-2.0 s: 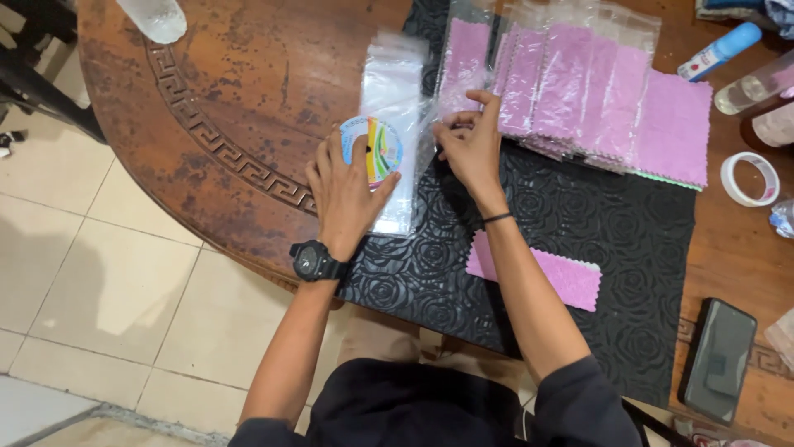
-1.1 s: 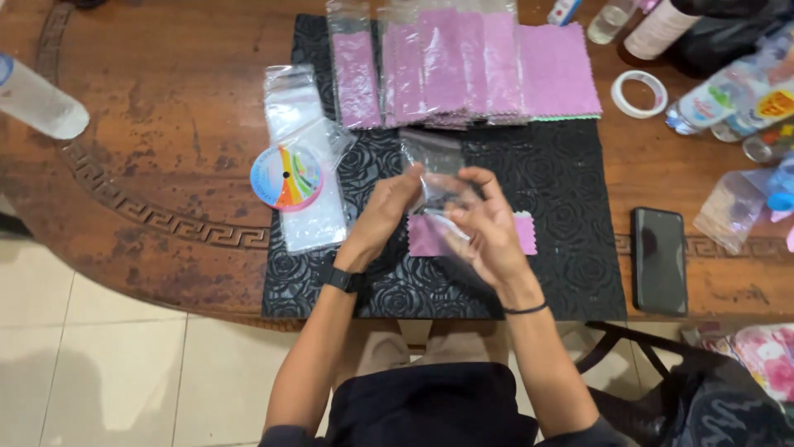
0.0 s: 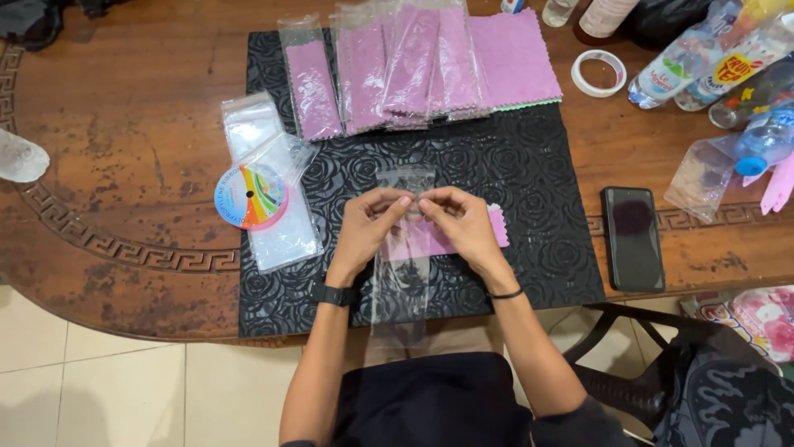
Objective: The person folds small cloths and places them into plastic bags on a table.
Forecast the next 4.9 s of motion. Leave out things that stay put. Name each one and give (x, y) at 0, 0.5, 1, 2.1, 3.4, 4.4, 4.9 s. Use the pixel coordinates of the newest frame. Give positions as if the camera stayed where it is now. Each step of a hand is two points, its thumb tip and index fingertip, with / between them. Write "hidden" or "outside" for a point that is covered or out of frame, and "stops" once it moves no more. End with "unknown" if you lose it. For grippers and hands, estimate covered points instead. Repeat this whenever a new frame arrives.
clear plastic bag: (402, 255) (395, 248) (395, 247) (396, 254) (428, 251) (418, 260) (409, 262)
pink cloth with zigzag edges: (444, 232) (444, 232) (444, 232) (457, 233) (510, 204) (500, 215) (489, 211)
left hand: (409, 195)/(412, 188) (392, 187)/(394, 184) (379, 187)/(382, 184) (384, 189)/(385, 184) (446, 222)/(440, 212) (445, 242)/(441, 209) (442, 249)/(445, 226)
right hand: (421, 201)/(421, 193) (429, 202)/(418, 195) (419, 229)/(419, 219) (423, 243)/(421, 240) (470, 204)/(461, 197) (468, 220)/(458, 215) (463, 230)/(456, 214)

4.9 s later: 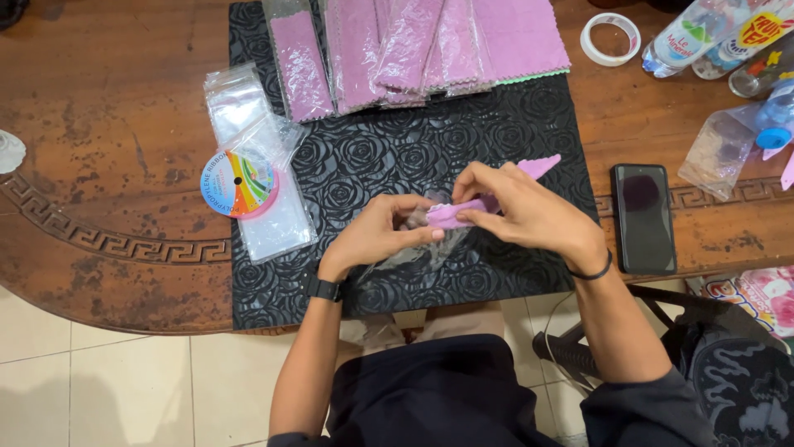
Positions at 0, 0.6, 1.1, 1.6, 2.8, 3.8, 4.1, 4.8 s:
clear plastic bag: (407, 252) (399, 254) (397, 259) (409, 256) (421, 252) (428, 231) (447, 211) (500, 157)
pink cloth with zigzag edges: (491, 196) (465, 192) (487, 160) (489, 146) (463, 178) (444, 201) (458, 190) (502, 152)
left hand: (441, 238)/(445, 213) (437, 218)/(440, 199) (447, 222)/(444, 193) (447, 221)/(448, 193) (460, 200)/(461, 172) (467, 187)/(467, 152) (479, 182)/(470, 119) (475, 190)/(459, 124)
right hand: (464, 217)/(456, 201) (455, 201)/(452, 185) (487, 168)/(480, 172) (494, 163)/(498, 128) (480, 160)/(488, 155) (489, 164)/(488, 159) (508, 155)/(495, 144) (569, 119)/(529, 103)

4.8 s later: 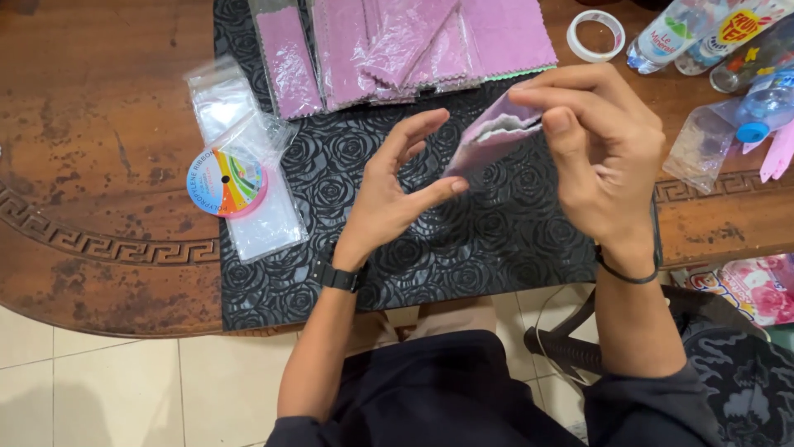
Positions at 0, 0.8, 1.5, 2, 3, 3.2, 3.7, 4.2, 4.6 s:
clear plastic bag: (486, 147) (457, 188) (461, 175) (480, 154) (339, 68) (340, 48) stops
pink cloth with zigzag edges: (489, 142) (459, 190) (461, 181) (479, 170) (340, 75) (339, 54) stops
left hand: (463, 182)/(446, 116) (461, 174)/(473, 155) (433, 170)/(442, 113) (465, 174)/(468, 158) (310, 23)/(292, 9) (320, 11)/outside (326, 13)/(327, 11) (369, 43)/(363, 24) (455, 177)/(451, 154)
right hand: (553, 108)/(514, 93) (490, 120)/(490, 124) (496, 143)/(476, 133) (516, 126)/(486, 127) (363, 115)/(365, 99) (360, 89)/(356, 83) (349, 101)/(345, 90) (502, 57)/(494, 52) (493, 71)/(496, 65)

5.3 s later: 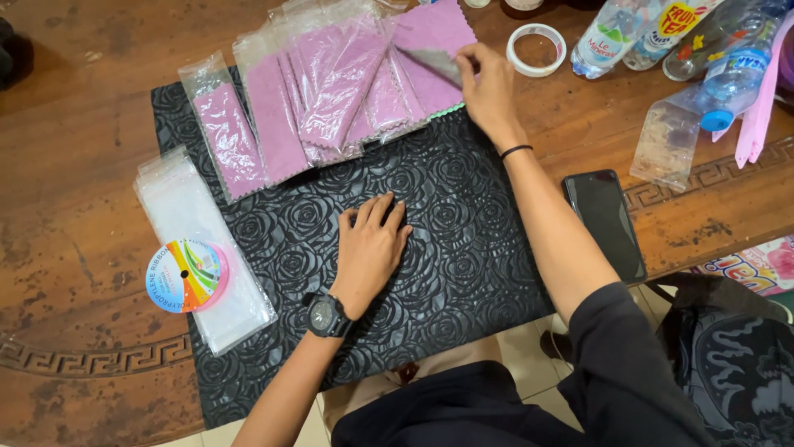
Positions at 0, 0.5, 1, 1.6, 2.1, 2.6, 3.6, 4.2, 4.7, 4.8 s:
pink cloth with white back: (434, 47) (471, 81) (397, 251) (394, 274) (381, 283) (387, 278) (387, 278) (386, 273) (385, 257) (386, 255)
left hand: (408, 226)/(401, 204) (391, 214)/(393, 197) (334, 252)/(341, 250) (332, 275)/(319, 263) (376, 280)/(354, 241) (401, 285)/(351, 243) (351, 345)/(352, 335) (336, 321)/(339, 319) (317, 271)/(321, 261) (318, 264)/(320, 256)
right hand: (458, 56)/(454, 58) (471, 20)/(469, 25) (445, 183)/(435, 167) (437, 234)/(441, 215) (400, 271)/(380, 248) (393, 282)/(399, 234) (461, 302)/(456, 300) (456, 300)/(448, 293) (442, 249)/(432, 225) (443, 231)/(436, 223)

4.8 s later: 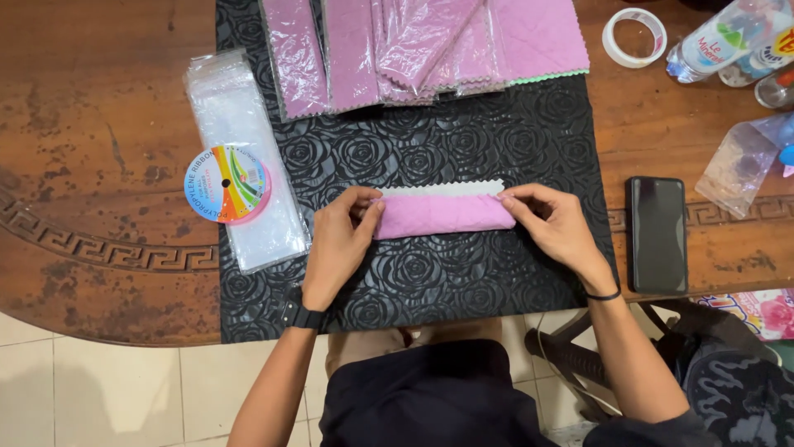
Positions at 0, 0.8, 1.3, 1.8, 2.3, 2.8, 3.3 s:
left hand: (379, 203)/(380, 196) (373, 189)/(370, 184) (478, 259)/(430, 187) (451, 257)/(400, 192) (387, 238)/(389, 231) (388, 262)/(388, 257) (252, 229)/(234, 215)
right hand: (507, 199)/(500, 191) (499, 184)/(500, 171) (432, 241)/(425, 198) (458, 238)/(486, 186) (499, 227)/(496, 219) (502, 252)/(498, 244) (311, 219)/(295, 221)

